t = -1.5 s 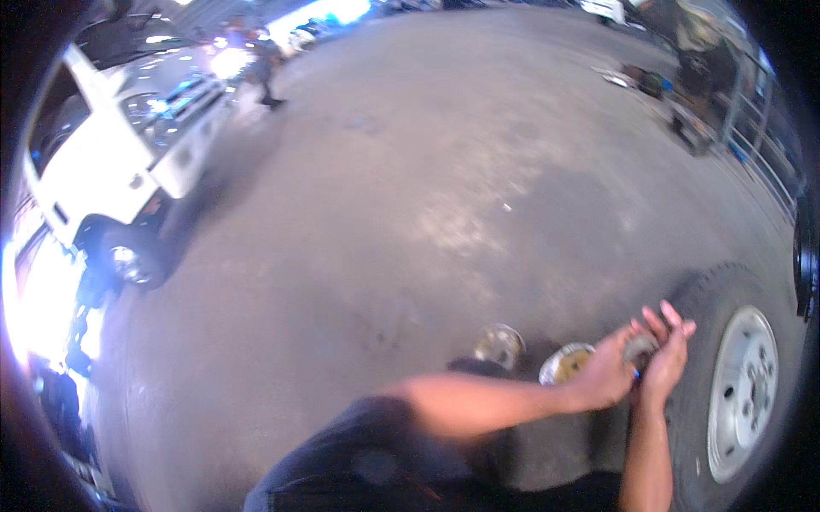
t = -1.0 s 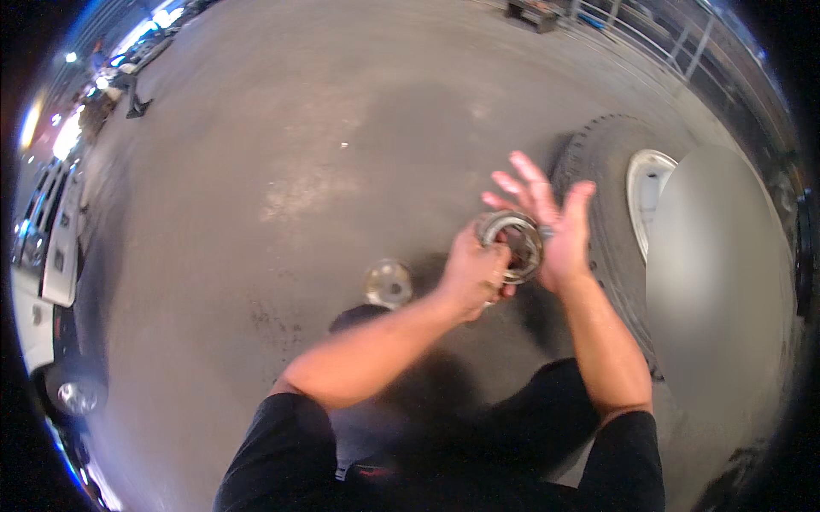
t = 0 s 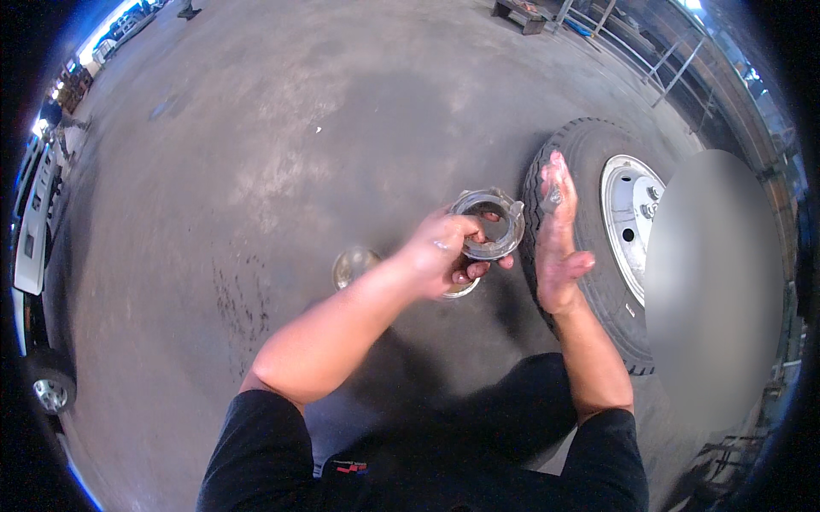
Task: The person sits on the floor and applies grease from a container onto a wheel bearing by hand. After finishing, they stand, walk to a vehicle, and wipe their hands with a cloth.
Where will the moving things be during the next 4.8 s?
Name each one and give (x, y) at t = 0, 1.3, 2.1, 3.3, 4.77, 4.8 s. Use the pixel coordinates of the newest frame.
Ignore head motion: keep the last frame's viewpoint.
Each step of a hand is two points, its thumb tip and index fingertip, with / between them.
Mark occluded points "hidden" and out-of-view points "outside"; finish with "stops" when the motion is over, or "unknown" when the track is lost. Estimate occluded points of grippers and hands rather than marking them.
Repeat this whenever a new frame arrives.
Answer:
large tapered roller bearing: (487, 224) (489, 232) (505, 243) (511, 243) (503, 236) (502, 238)
left hand: (480, 231)/(493, 223) (489, 243)/(494, 215) (493, 249)/(509, 221) (491, 246)/(504, 216) (499, 245)/(505, 212) (498, 248)/(506, 218)
right hand: (573, 217)/(541, 174) (597, 176)/(524, 139) (555, 166)/(503, 170) (551, 173)/(509, 173) (565, 186)/(495, 179) (574, 187)/(504, 175)

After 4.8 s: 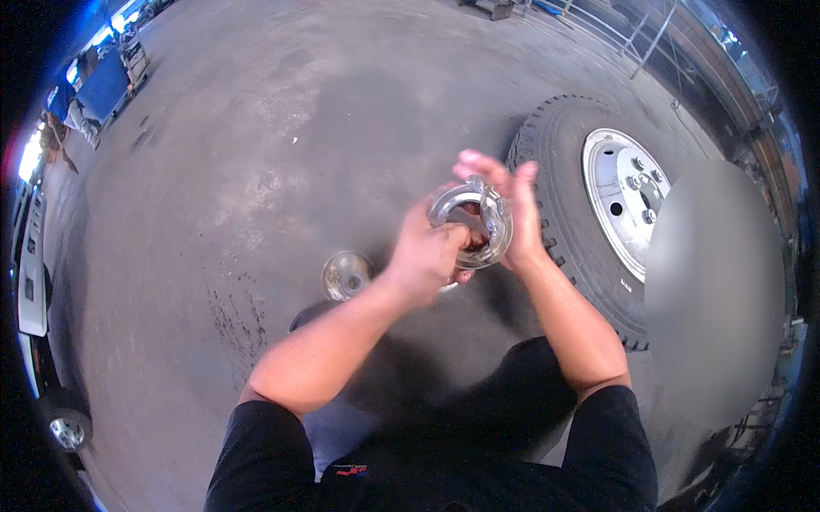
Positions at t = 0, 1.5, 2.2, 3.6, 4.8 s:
large tapered roller bearing: (470, 224) (411, 208) (398, 267) (422, 206) (459, 230)
left hand: (466, 235)/(472, 203) (423, 196)/(436, 195) (457, 278)/(497, 262) (418, 206)/(417, 188) (452, 238)/(452, 223)
right hand: (540, 162)/(468, 160) (617, 207)/(534, 213) (638, 248)/(564, 232) (443, 232)/(451, 173) (502, 177)/(466, 167)

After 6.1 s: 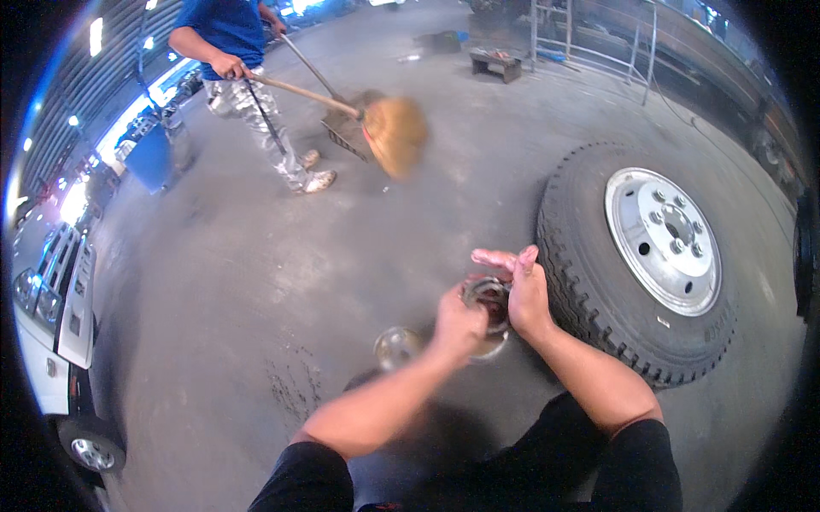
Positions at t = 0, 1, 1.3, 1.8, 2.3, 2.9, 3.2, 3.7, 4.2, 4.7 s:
large tapered roller bearing: (488, 305) (473, 310) (469, 302) (483, 316) (481, 309) (477, 324) (476, 312) (485, 316) (433, 271) (402, 315)
left hand: (489, 308)/(493, 282) (473, 312)/(480, 291) (465, 309)/(474, 286) (480, 315)/(496, 290) (477, 310)/(484, 291) (486, 328)/(493, 316) (470, 316)/(480, 298) (480, 326)/(497, 301) (436, 273)/(442, 250) (414, 332)/(472, 285)
right hand: (530, 254)/(483, 252) (512, 239)/(456, 246) (511, 243)/(454, 258) (509, 235)/(468, 265) (509, 242)/(461, 255) (473, 334)/(490, 318) (495, 309)/(496, 310) (525, 242)/(480, 304) (561, 260)/(507, 272) (574, 268)/(519, 277)

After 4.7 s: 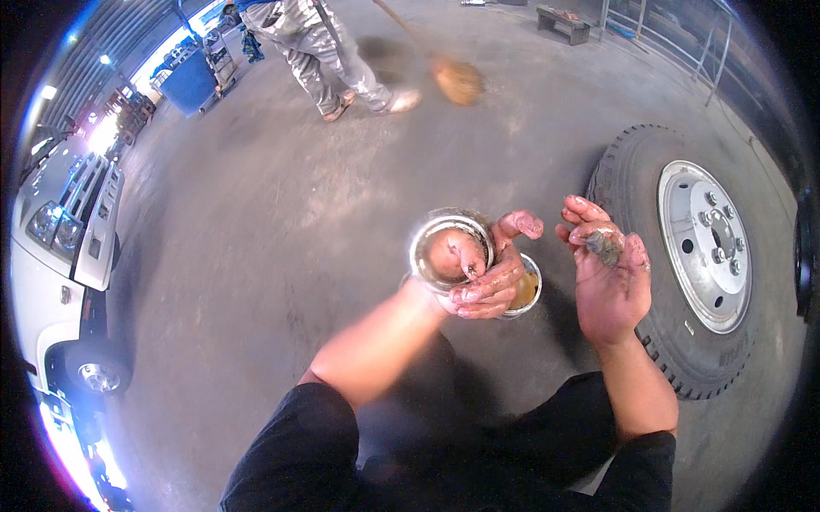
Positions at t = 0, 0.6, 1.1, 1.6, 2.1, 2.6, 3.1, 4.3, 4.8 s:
large tapered roller bearing: (452, 251) (472, 245) (511, 243) (519, 265) (525, 245) (527, 239) (543, 248) (537, 253) (546, 263)
left hand: (462, 273)/(537, 230) (496, 238)/(507, 212) (507, 241)/(516, 232) (522, 246)/(537, 246) (519, 241)/(529, 232) (521, 241)/(529, 224) (534, 252)/(542, 236) (532, 258)/(543, 242) (542, 262)/(554, 248)
right hand: (638, 238)/(582, 234) (587, 234)/(574, 206) (521, 249)/(560, 197) (534, 235)/(548, 212) (556, 225)/(531, 209) (570, 245)/(536, 198) (585, 187)/(538, 198) (578, 210)/(552, 182) (610, 184)/(549, 177)

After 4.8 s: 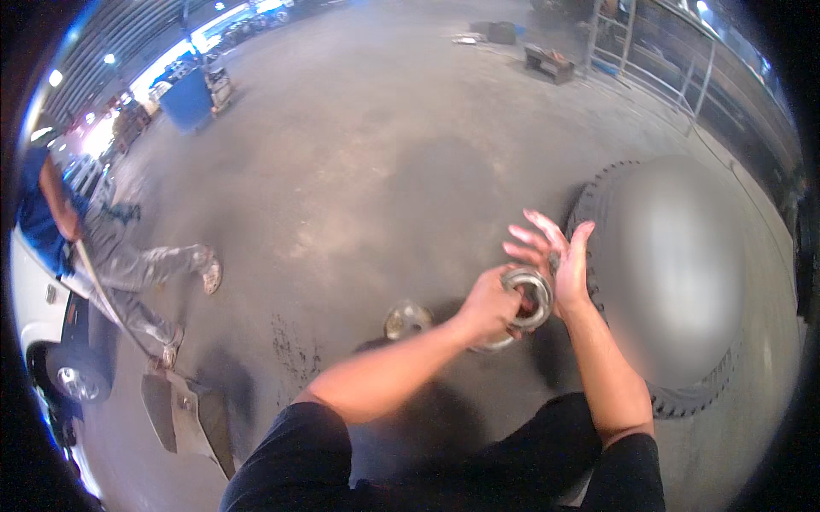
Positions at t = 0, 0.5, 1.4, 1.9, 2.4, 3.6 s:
right hand: (584, 222)/(528, 217) (579, 253)/(513, 236) (561, 229)/(499, 236) (552, 229)/(511, 241) (559, 232)/(497, 243) (557, 242)/(522, 245)

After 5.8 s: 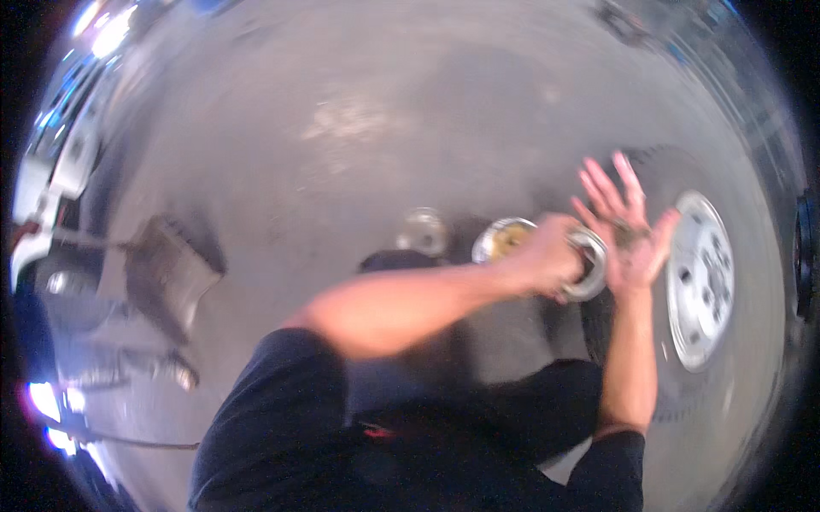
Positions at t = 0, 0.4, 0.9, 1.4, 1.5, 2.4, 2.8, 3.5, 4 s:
large tapered roller bearing: (580, 264) (578, 233) (524, 161) (394, 191) (387, 203) (385, 230) (421, 237) (393, 229) (421, 241)
small dark roller bearing: (424, 239) (424, 239) (424, 239) (424, 239) (424, 239) (417, 235) (440, 237) (425, 227) (435, 223)
left hand: (587, 279)/(597, 272) (573, 237)/(589, 233) (519, 166)/(538, 158) (393, 196)/(397, 189) (392, 207)/(394, 201) (387, 238)/(391, 234) (407, 253)/(420, 239) (387, 252)/(395, 238) (414, 254)/(415, 244)
right hand: (676, 210)/(611, 175) (653, 212)/(568, 174) (657, 216)/(607, 200) (513, 292)/(515, 247) (511, 298)/(514, 256) (415, 252)/(428, 213) (436, 255)/(453, 218) (421, 241)/(443, 213) (431, 234)/(458, 207)

